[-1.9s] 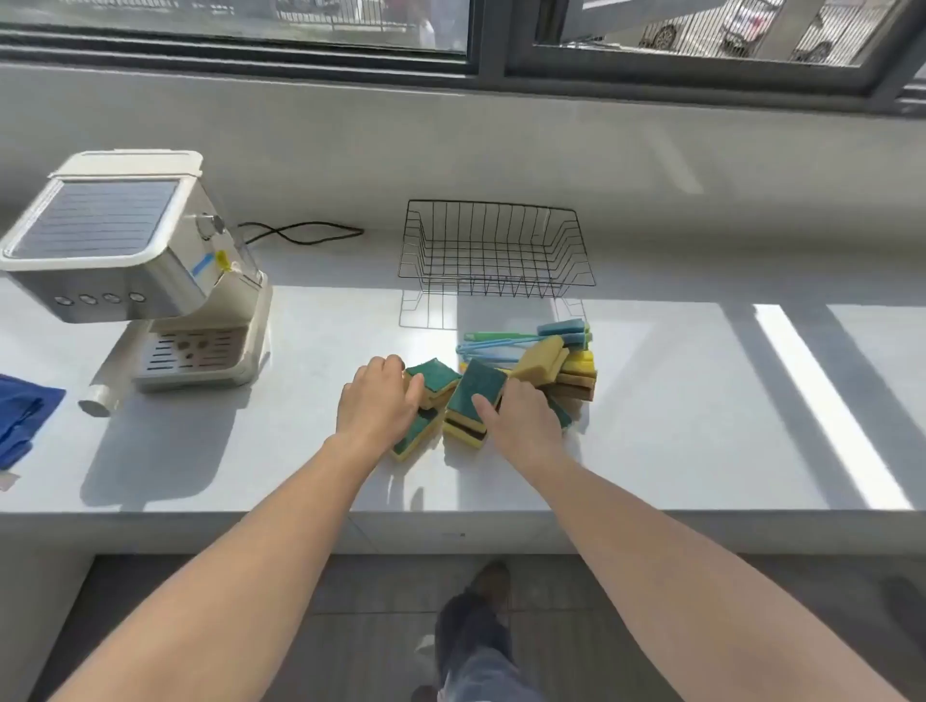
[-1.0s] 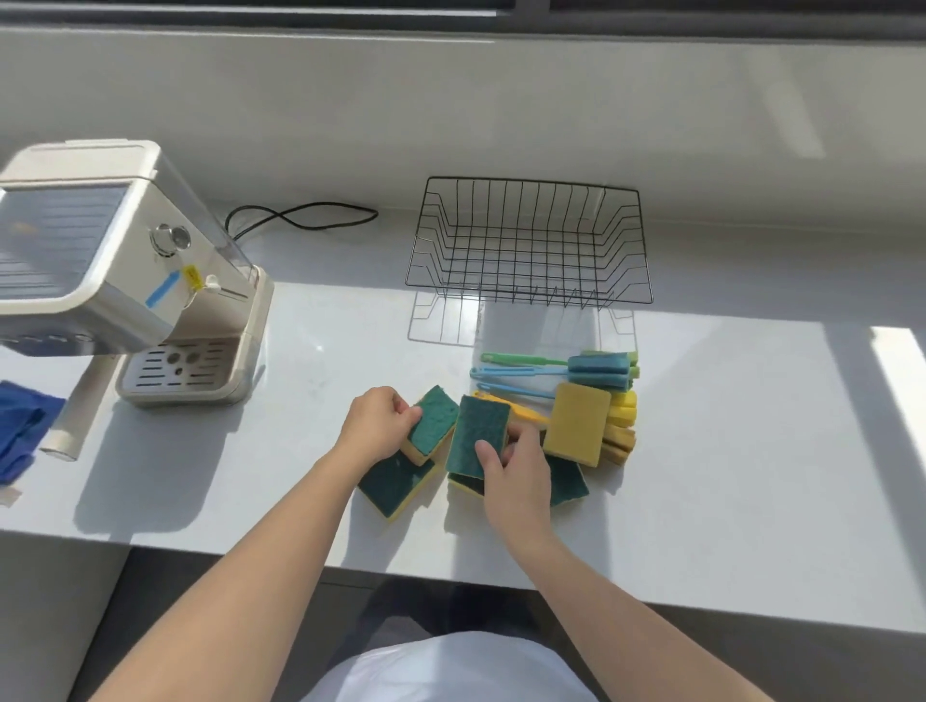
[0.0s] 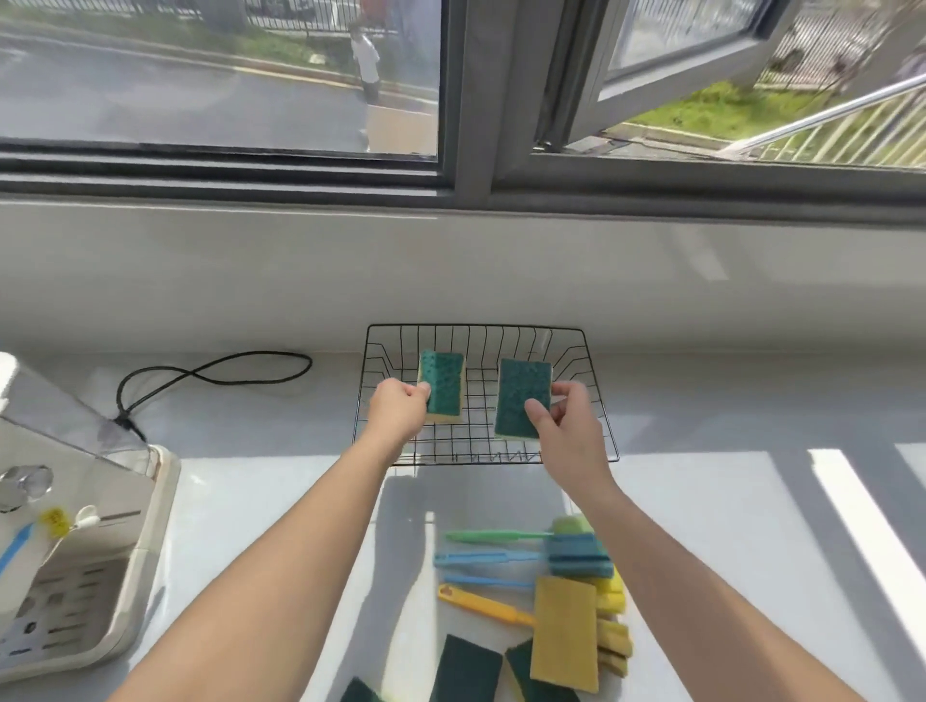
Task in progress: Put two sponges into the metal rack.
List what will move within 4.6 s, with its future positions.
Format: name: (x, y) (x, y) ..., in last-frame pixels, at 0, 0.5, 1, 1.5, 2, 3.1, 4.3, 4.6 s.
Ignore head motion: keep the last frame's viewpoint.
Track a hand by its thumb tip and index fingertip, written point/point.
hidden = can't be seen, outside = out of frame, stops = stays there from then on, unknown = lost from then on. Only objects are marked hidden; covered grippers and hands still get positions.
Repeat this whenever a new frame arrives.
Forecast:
green and yellow sponge: (441, 385) (440, 377) (410, 378) stops
green and yellow sponge: (522, 398) (504, 384) (475, 381) (448, 380) (444, 372) stops
green and yellow sponge: (360, 692) (360, 692) (360, 692) (360, 692) (360, 692) outside (494, 387) (502, 376)
green and yellow sponge: (467, 672) (467, 672) (467, 672) (467, 672) (467, 672) (457, 669) (573, 392) (563, 377)
left hand: (423, 387)/(409, 409) (425, 377)/(419, 387) (406, 407)/(377, 378) (405, 415)/(371, 381) (353, 496)/(320, 464) outside (487, 378)/(472, 397) (495, 369)/(478, 375)
right hand: (534, 402)/(544, 392) (513, 377)/(521, 369) (481, 374)/(489, 368) (454, 372)/(462, 371) (465, 416)/(479, 413) outside/(485, 672) (579, 399)/(595, 395) (568, 381)/(582, 375)

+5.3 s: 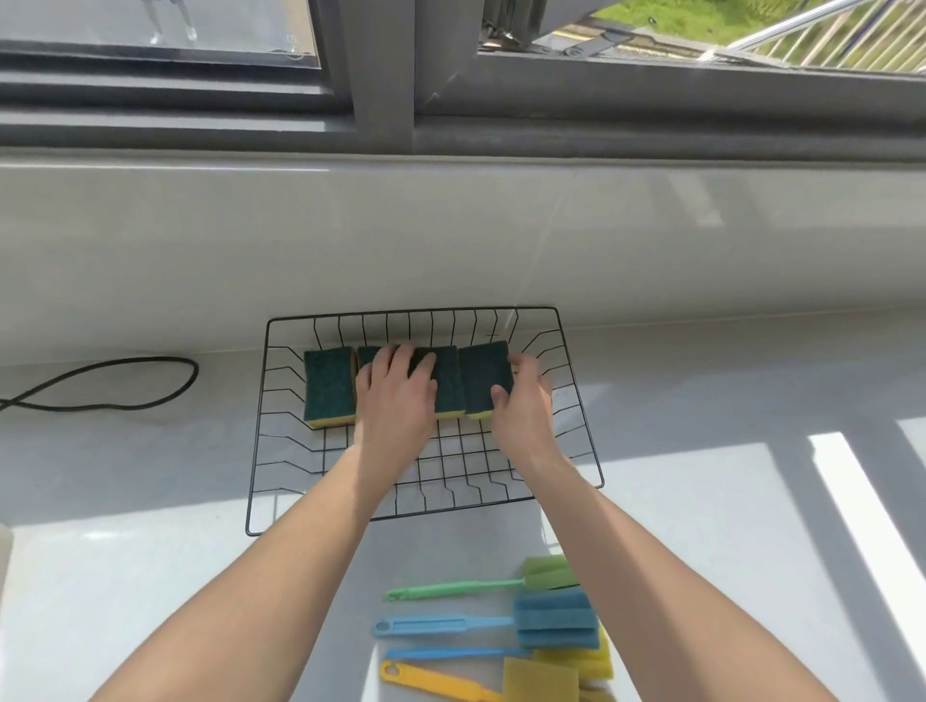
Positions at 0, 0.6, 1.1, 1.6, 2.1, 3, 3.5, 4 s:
green and yellow sponge: outside outside outside outside outside outside outside (353, 506)
green and yellow sponge: (540, 682) (540, 682) (540, 682) (533, 694) (525, 700) (573, 697) outside (511, 546)
left hand: (428, 382)/(425, 356) (442, 405)/(425, 352) (431, 535)/(397, 481) outside outside outside outside (324, 489)/(313, 510)
right hand: (501, 389)/(510, 358) (475, 400)/(506, 362) (512, 505)/(539, 471) outside outside outside outside (528, 558)/(549, 545)

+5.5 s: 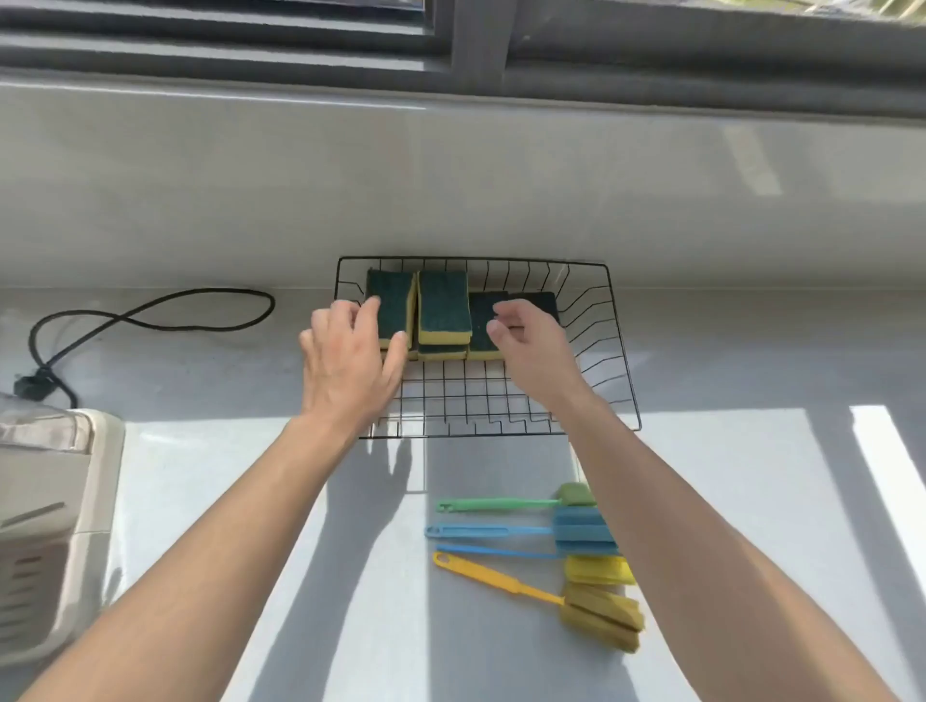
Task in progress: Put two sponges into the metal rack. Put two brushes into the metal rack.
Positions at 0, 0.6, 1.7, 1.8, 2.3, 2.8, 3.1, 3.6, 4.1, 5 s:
blue-headed sponge brush: (528, 531) (528, 531) (458, 545) (446, 544) (424, 492) (457, 417) (493, 399) (515, 405) (522, 406) (536, 442)
brown sponge brush with orange handle: (538, 595) (538, 595) (526, 611) (533, 589) (510, 384) (518, 372) (503, 372) (497, 371) (507, 378) (524, 390)
yellow sponge brush with blue handle: (535, 556) (535, 556) (535, 556) (535, 556) (535, 556) (535, 556) (535, 556) (535, 556) (535, 556) (539, 537)
left hand: (396, 331)/(370, 308) (552, 582)/(537, 527) (484, 551)/(494, 515) (472, 548)/(482, 512) (461, 481)/(472, 440) (505, 410)/(519, 378) (540, 391)/(550, 367) (559, 396)/(563, 373) (547, 398)/(539, 377) (590, 586)/(597, 539)
right hand: (493, 323)/(494, 306) (635, 547)/(635, 524) (592, 642)/(594, 612) (593, 625)/(594, 591) (583, 407)/(584, 379) (559, 374)/(565, 358) (566, 369)/(567, 351) (565, 364)/(573, 352) (564, 400)/(568, 356) (624, 520)/(622, 488)

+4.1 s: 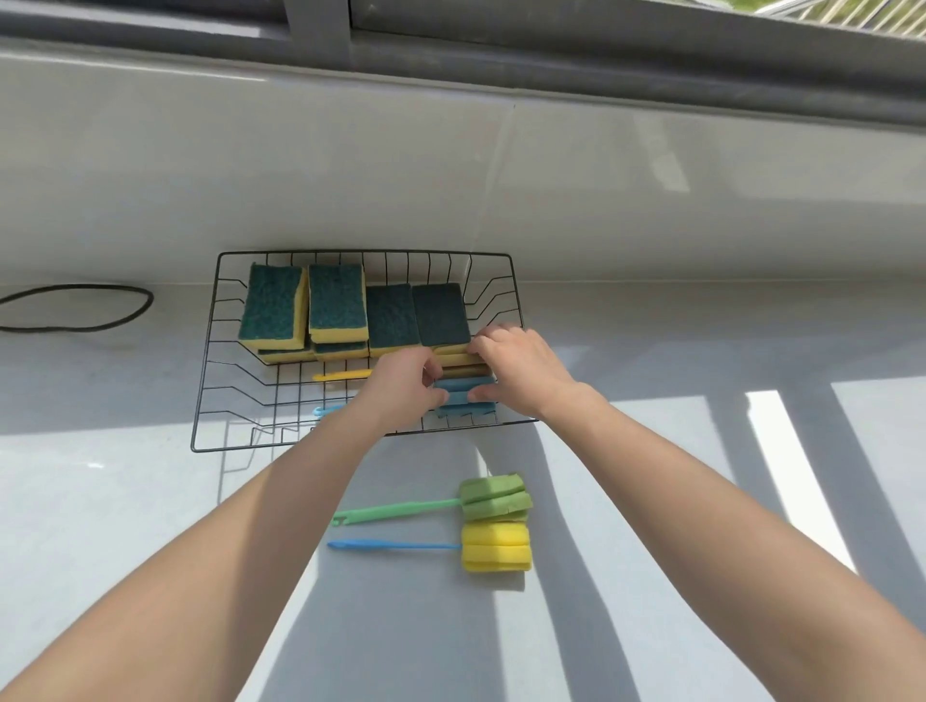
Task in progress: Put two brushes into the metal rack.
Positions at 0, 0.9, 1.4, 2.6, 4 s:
blue-headed sponge brush: (415, 404) (402, 440) stops
yellow sponge brush with blue handle: (434, 547) (439, 541) (386, 566) (375, 404) (422, 398)
green sponge brush: (435, 505) (438, 506) (433, 495) (420, 362) (423, 370)
left hand: (447, 394)/(440, 373) (483, 586)/(493, 537) (437, 571)/(446, 530) (432, 396)/(439, 360) (472, 394)/(464, 334)
right hand: (465, 396)/(470, 350) (516, 516)/(516, 483) (497, 517)/(497, 487) (472, 359)/(472, 340) (489, 400)/(481, 347)

